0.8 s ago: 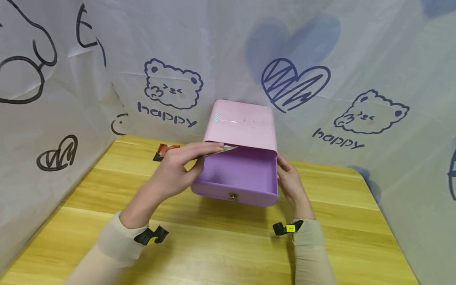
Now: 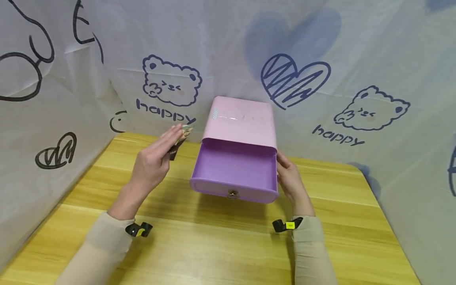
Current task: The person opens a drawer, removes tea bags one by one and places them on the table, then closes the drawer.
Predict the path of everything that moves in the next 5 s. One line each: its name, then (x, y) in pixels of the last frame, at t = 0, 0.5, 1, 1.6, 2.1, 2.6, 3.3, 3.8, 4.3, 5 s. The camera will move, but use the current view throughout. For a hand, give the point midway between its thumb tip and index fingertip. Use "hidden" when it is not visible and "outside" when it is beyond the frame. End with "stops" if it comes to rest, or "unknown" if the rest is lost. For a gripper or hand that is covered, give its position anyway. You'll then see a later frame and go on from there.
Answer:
black and pale yellow tea bag: (182, 135) (182, 142) (187, 141) (189, 142) (190, 148) (191, 152) (191, 154) (191, 152) (191, 152) (187, 153)
left hand: (179, 138) (176, 144) (182, 143) (186, 144) (186, 148) (188, 153) (194, 156) (193, 155) (195, 154) (193, 145)

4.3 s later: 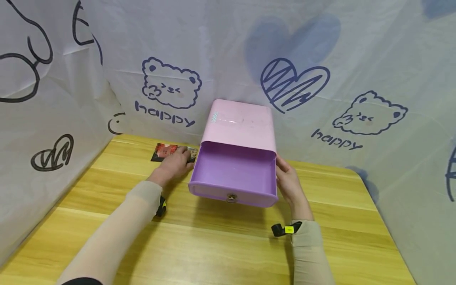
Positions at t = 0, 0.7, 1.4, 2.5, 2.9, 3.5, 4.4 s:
left hand: (193, 156) (192, 147) (188, 149) (213, 194) (229, 209) (233, 204) (233, 205)

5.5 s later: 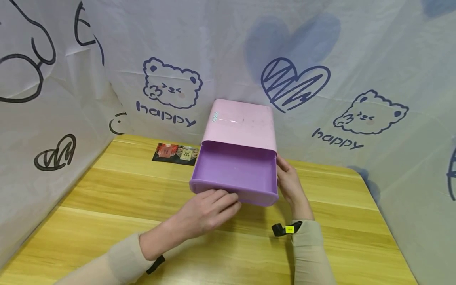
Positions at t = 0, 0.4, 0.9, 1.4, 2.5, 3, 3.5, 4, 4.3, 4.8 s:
purple plastic drawer: (235, 173) (235, 171) (236, 169) (237, 166) (238, 158) (239, 156) stops
left hand: (234, 200) (234, 195) (236, 191) (238, 184) (240, 171) (241, 165) (241, 162) (241, 161) (239, 162) (239, 167)

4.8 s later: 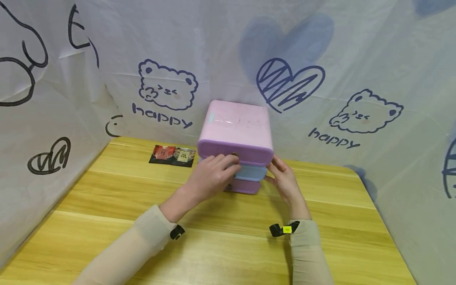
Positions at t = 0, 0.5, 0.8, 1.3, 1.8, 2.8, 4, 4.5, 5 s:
light blue plastic drawer: (239, 172) (239, 172) (239, 172) (239, 172) (232, 170) (233, 170) (233, 171) (231, 174) (231, 178)
left hand: (236, 167) (236, 178) (235, 182) (234, 181) (232, 180) (230, 177) (231, 176) (230, 180) (229, 186)

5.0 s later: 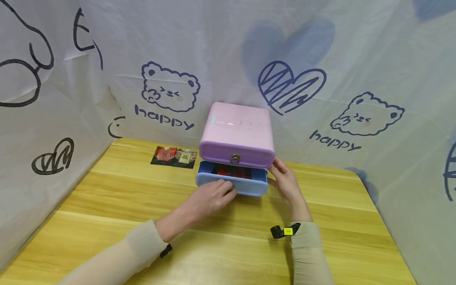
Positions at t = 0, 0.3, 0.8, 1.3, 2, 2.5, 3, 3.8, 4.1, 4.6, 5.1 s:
light blue plastic drawer: (232, 179) (231, 181) (231, 183) (231, 187) (230, 191) stops
bright red and black tea bag: (223, 170) (223, 170) (223, 170) (223, 170) (223, 170) (223, 170) (223, 170) (223, 170) (223, 170) (219, 193) (219, 194)
left hand: (231, 187) (230, 191) (230, 197) (229, 204) (228, 215) (228, 218) (228, 221) (229, 198) (226, 187) (224, 192) (220, 192)

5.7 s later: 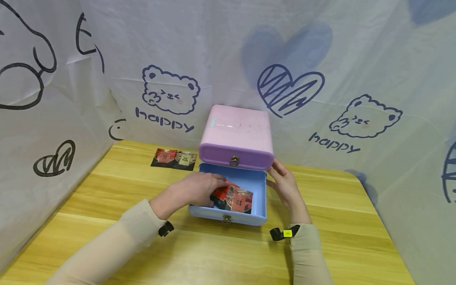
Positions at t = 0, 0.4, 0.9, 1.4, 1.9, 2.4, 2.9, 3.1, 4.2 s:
bright red and black tea bag: (222, 194) (224, 191) (226, 184) (221, 177) (219, 176) (210, 176) (186, 168) (176, 165) (161, 169)
left hand: (220, 192) (220, 188) (222, 182) (220, 177) (214, 176) (203, 177) (182, 169) (174, 167) (160, 170)

